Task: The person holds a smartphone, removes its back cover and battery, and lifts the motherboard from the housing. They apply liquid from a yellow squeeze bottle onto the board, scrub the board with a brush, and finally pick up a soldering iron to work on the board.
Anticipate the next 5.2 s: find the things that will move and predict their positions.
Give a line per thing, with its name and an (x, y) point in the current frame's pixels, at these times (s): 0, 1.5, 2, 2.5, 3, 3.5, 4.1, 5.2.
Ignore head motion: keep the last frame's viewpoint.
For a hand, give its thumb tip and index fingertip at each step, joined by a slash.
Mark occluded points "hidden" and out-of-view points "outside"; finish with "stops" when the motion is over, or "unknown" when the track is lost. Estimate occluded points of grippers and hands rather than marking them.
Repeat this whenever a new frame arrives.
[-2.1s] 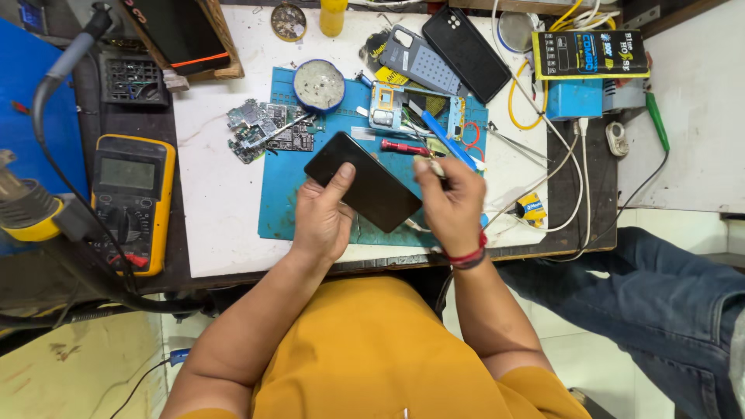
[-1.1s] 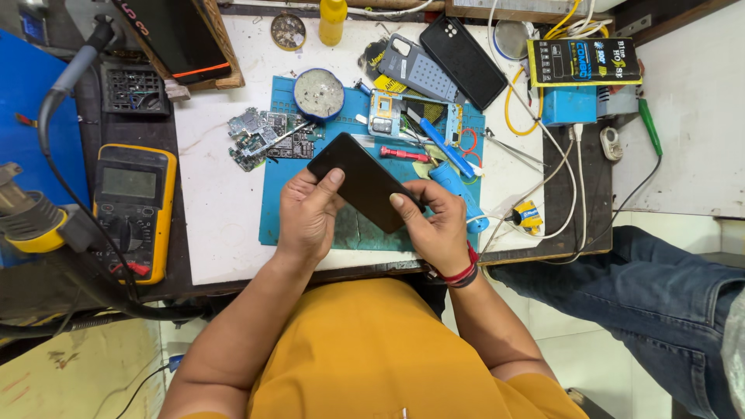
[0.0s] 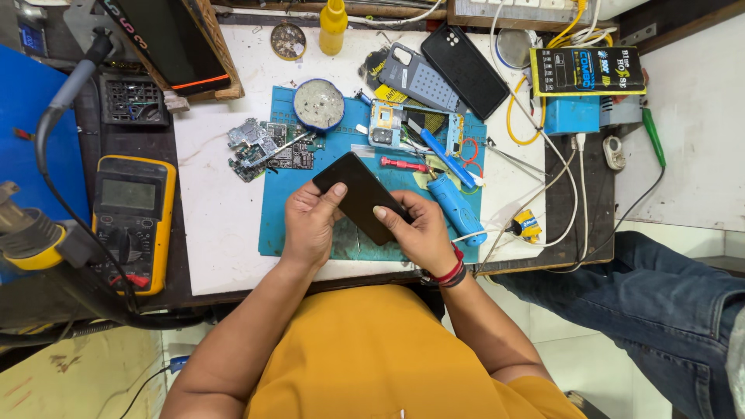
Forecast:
black smartphone: (362, 198) (365, 198) (361, 197) (362, 197) (363, 197) (364, 196) (349, 206) (412, 259)
left hand: (341, 187)/(347, 179) (343, 187)/(350, 178) (341, 186)/(347, 179) (343, 186)/(348, 180) (342, 186)/(348, 181) (343, 186)/(349, 178) (387, 230)/(346, 166) (419, 272)/(427, 217)
right hand: (379, 212)/(378, 205) (382, 209)/(380, 206) (381, 209)/(379, 205) (380, 209)/(379, 205) (381, 209)/(381, 205) (383, 208)/(381, 202) (383, 234)/(389, 213) (442, 246)/(432, 233)

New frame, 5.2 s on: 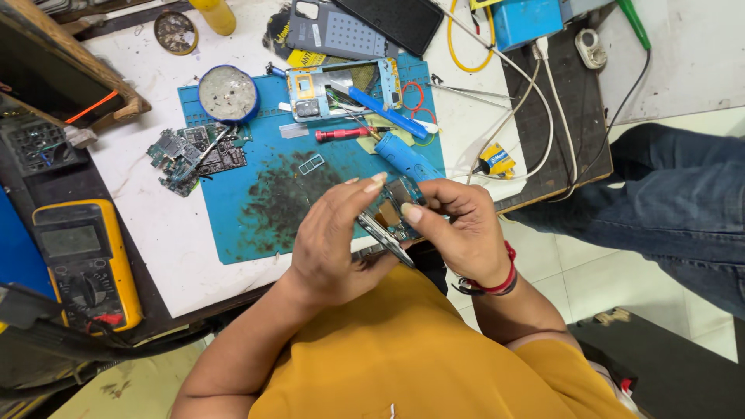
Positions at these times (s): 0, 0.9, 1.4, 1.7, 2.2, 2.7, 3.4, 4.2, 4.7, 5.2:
black smartphone: (382, 233) (401, 240) (410, 235) (420, 224) (400, 224) (389, 233) (371, 245) (376, 250) (381, 246) (391, 245)
blue-green phone motherboard: (402, 200) (422, 201) (426, 195) (439, 183) (429, 188) (417, 196) (406, 209) (406, 211) (415, 207) (428, 206)
left hand: (395, 243)/(375, 188) (408, 250)/(397, 194) (412, 244)/(400, 179) (419, 239)/(412, 161) (405, 235)/(388, 155) (394, 240)/(383, 171) (395, 249)/(367, 194) (397, 255)/(372, 199) (398, 250)/(375, 191) (403, 251)/(387, 188)
right hand: (412, 211)/(401, 199) (409, 212)/(409, 216) (418, 207)/(412, 202) (429, 184)/(419, 182) (412, 208)/(402, 194) (396, 218)/(397, 218) (389, 226)/(379, 226) (393, 226)/(392, 237) (399, 224)/(395, 230) (407, 228)/(416, 234)

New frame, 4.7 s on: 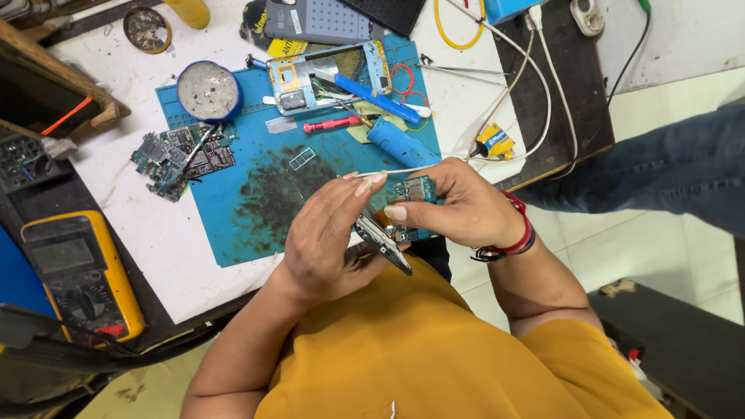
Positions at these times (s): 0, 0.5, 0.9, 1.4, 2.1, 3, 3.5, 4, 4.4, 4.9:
black smartphone: (380, 239) (390, 237) (413, 232) (431, 216) (429, 218) (431, 216) (439, 218) (442, 222) (446, 223) (443, 218)
blue-green phone motherboard: (412, 196) (426, 194) (438, 185) (463, 172) (462, 174) (462, 171) (467, 174) (471, 179) (475, 177) (475, 172)
left hand: (398, 241)/(369, 183) (403, 241)/(381, 179) (417, 238)/(397, 171) (433, 231)/(409, 158) (428, 236)/(408, 163) (430, 235)/(407, 160) (433, 238)/(416, 160) (438, 237)/(425, 161) stops
right hand: (397, 214)/(394, 221) (405, 218)/(415, 223) (425, 210)/(419, 208) (447, 194)/(453, 196) (445, 193)/(452, 197) (446, 184)/(452, 195) (451, 184)/(454, 189) (457, 190)/(458, 193) (461, 189)/(457, 186) (460, 185)/(456, 184)

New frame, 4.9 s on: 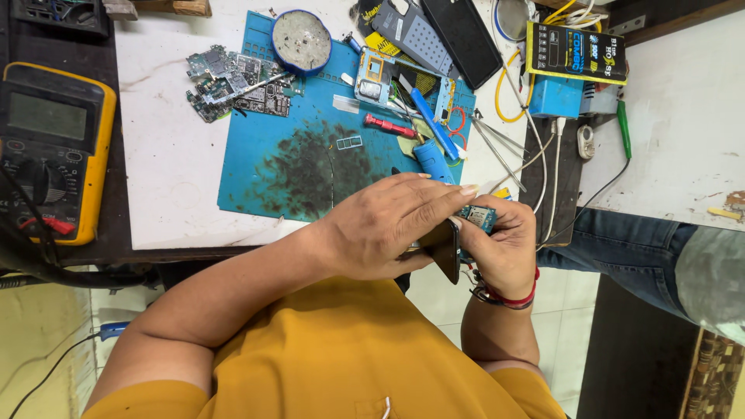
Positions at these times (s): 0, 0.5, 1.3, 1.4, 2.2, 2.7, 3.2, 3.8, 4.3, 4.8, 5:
black smartphone: (442, 246) (451, 231) (365, 229) (363, 231) (387, 217) (369, 195) (349, 194) (343, 205) (345, 200) (338, 188) (336, 183)
blue-green phone motherboard: (476, 219) (466, 225) (358, 242) (355, 244) hidden hidden hidden hidden hidden hidden hidden
left hand: (435, 257)/(472, 187) (433, 252)/(461, 170) (398, 247)/(357, 205) (395, 249)/(353, 209) (392, 234)/(383, 190) (349, 184)/(356, 168) (334, 188)/(337, 180) (314, 201)/(323, 176) (315, 196)/(317, 191) (302, 191)/(312, 183) (294, 186)/(303, 177)
right hand: (460, 224)/(456, 222) (524, 231)/(464, 215) (372, 244)/(396, 222) (370, 243)/(392, 223) (388, 218)/(406, 211) (384, 202)/(395, 194) (358, 211)/(374, 181) (360, 221)/(366, 211) (362, 211)/(370, 197) (368, 205)/(379, 183) (375, 196)/(379, 180)

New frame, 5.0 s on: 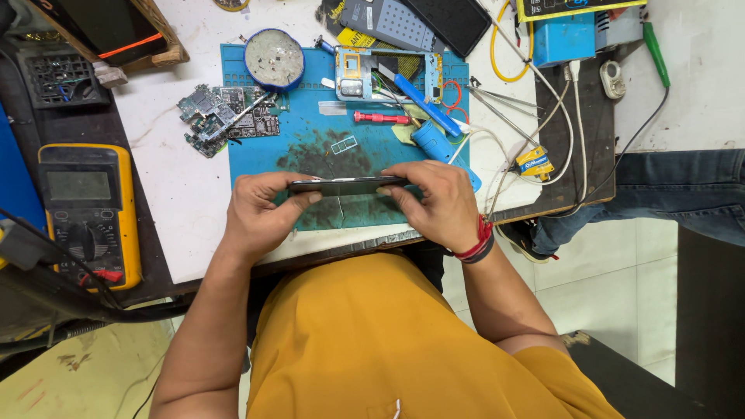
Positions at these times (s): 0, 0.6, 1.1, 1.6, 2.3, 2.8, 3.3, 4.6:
black smartphone: (348, 185) (348, 177) (351, 171) (353, 167) (355, 161) (354, 153) (353, 156) (355, 165)
left hand: (310, 197)/(317, 186) (316, 188)/(319, 177) (320, 179)/(318, 170) (321, 176)/(317, 166) (322, 169)/(323, 164) (322, 162)/(322, 158) (320, 167)/(320, 161) (325, 175)/(321, 168)
right hand: (387, 190)/(387, 174) (391, 178)/(400, 149) (368, 229)/(372, 225) (356, 231)/(362, 230) (402, 254)/(406, 243) (404, 259)/(405, 250) (417, 220)/(427, 216) (405, 180)/(411, 181)

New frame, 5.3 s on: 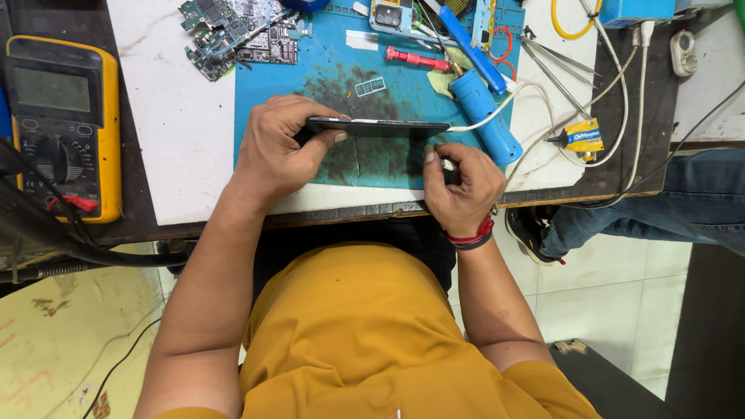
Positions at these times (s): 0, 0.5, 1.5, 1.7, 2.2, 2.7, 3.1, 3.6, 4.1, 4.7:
black smartphone: (377, 127) (376, 125) (380, 124) (370, 124) (362, 125) (362, 126) (359, 127) (321, 141) (304, 174) (303, 176)
left hand: (339, 134)/(342, 126) (338, 132)/(343, 125) (340, 131)/(343, 123) (330, 132)/(332, 122) (322, 136)/(324, 127) (321, 137)/(324, 128) (318, 137)/(320, 128) (281, 149)/(286, 135) (253, 173)/(268, 163) (245, 177)/(268, 163)
right hand: (432, 147)/(440, 150) (431, 146)/(440, 150) (443, 139)/(448, 110) (441, 139)/(439, 109) (433, 136)/(434, 112) (433, 136)/(436, 114) (427, 138)/(434, 116) (419, 138)/(418, 124) (403, 172)/(395, 157) (408, 182)/(390, 163)

